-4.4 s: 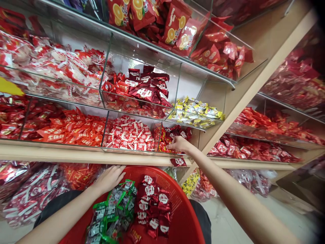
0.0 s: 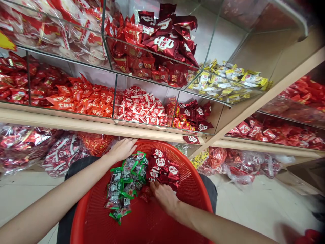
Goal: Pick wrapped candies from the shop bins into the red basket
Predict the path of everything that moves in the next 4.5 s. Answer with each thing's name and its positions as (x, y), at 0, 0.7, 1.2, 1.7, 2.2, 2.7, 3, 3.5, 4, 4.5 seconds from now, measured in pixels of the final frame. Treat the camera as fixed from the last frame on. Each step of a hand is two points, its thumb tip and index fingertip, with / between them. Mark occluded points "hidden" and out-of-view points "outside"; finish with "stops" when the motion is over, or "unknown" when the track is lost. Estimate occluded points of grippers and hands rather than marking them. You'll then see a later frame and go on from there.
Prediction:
red and gold wrapped candy: hidden hidden hidden hidden hidden (178, 116) (177, 117) (188, 112) (168, 148) (154, 161)
left hand: (137, 146)/(137, 141) (135, 146)/(137, 140) (135, 145)/(137, 139) (135, 145)/(137, 139) (135, 145)/(137, 139) (135, 145)/(137, 140) (134, 145)/(137, 140) (134, 145)/(137, 140) (136, 145)/(139, 141) (153, 173)/(161, 149)
right hand: (152, 196)/(151, 188) (172, 127)/(173, 128) (172, 125)/(180, 125) (174, 122)/(179, 121) (176, 121)/(180, 120) (174, 124)/(176, 122) (173, 123)/(176, 120) (181, 114)/(184, 116) (170, 149)/(171, 149) (157, 161)/(157, 159)

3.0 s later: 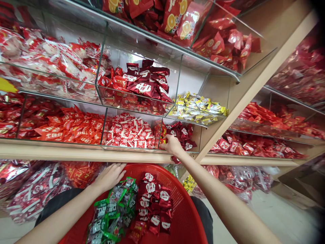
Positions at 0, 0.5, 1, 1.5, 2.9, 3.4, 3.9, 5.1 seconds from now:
red and gold wrapped candy: (165, 140) (171, 136) (156, 173) (142, 188) hidden (146, 231) (148, 241) (148, 241)
left hand: (124, 171)/(127, 165) (124, 171)/(127, 165) (126, 170)/(129, 166) (141, 202)/(150, 174) (142, 205)/(150, 174) (142, 202)/(150, 178) (142, 202)/(151, 181) (140, 198)/(149, 181)
right hand: (162, 145)/(164, 142) (166, 137)/(170, 138) (158, 173)/(160, 173) (146, 187)/(146, 186) unknown

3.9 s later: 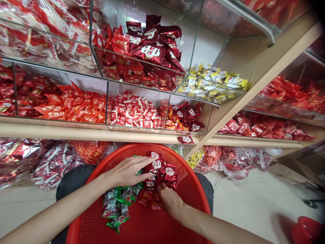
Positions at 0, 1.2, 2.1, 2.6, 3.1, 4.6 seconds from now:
left hand: (150, 176)/(157, 159) (148, 172)/(155, 159) (147, 172)/(155, 160) (147, 172)/(155, 161) (147, 172)/(155, 161) (143, 162)/(149, 154)
right hand: (161, 202)/(155, 189) (160, 204)/(158, 195) (157, 201)/(158, 193) unknown

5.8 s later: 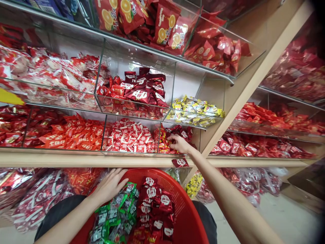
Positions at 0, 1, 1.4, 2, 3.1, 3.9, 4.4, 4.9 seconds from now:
red and white wrapped candy: hidden hidden hidden (163, 140) (166, 136) (123, 72) hidden hidden
right hand: (171, 146)/(167, 140) (171, 137)/(168, 137) (164, 149)/(163, 146) (163, 147)/(161, 144) (169, 140)/(165, 126) (117, 78)/(118, 63) (155, 118)/(155, 117) (178, 154)/(181, 162)

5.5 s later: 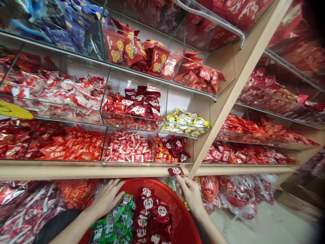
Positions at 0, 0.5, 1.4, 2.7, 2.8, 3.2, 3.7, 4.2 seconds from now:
red and yellow wrapped candy: hidden hidden hidden hidden (162, 148) (165, 145) (153, 231) outside
right hand: (178, 178)/(179, 190) (178, 192)/(178, 205) (160, 158)/(160, 155) (160, 151)/(162, 148) (160, 151)/(161, 148) (164, 147)/(166, 147) (154, 240)/(156, 230) outside

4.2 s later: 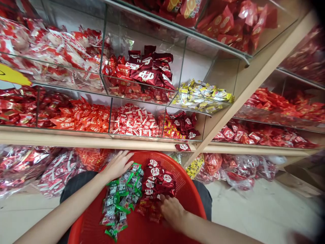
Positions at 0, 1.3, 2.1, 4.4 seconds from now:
red and yellow wrapped candy: (160, 205) (166, 212) hidden hidden
red and yellow wrapped candy: hidden hidden (172, 120) (152, 202)
right hand: (164, 220)/(162, 210) (176, 130)/(172, 131) (170, 123)/(172, 122) (153, 206)/(152, 209)

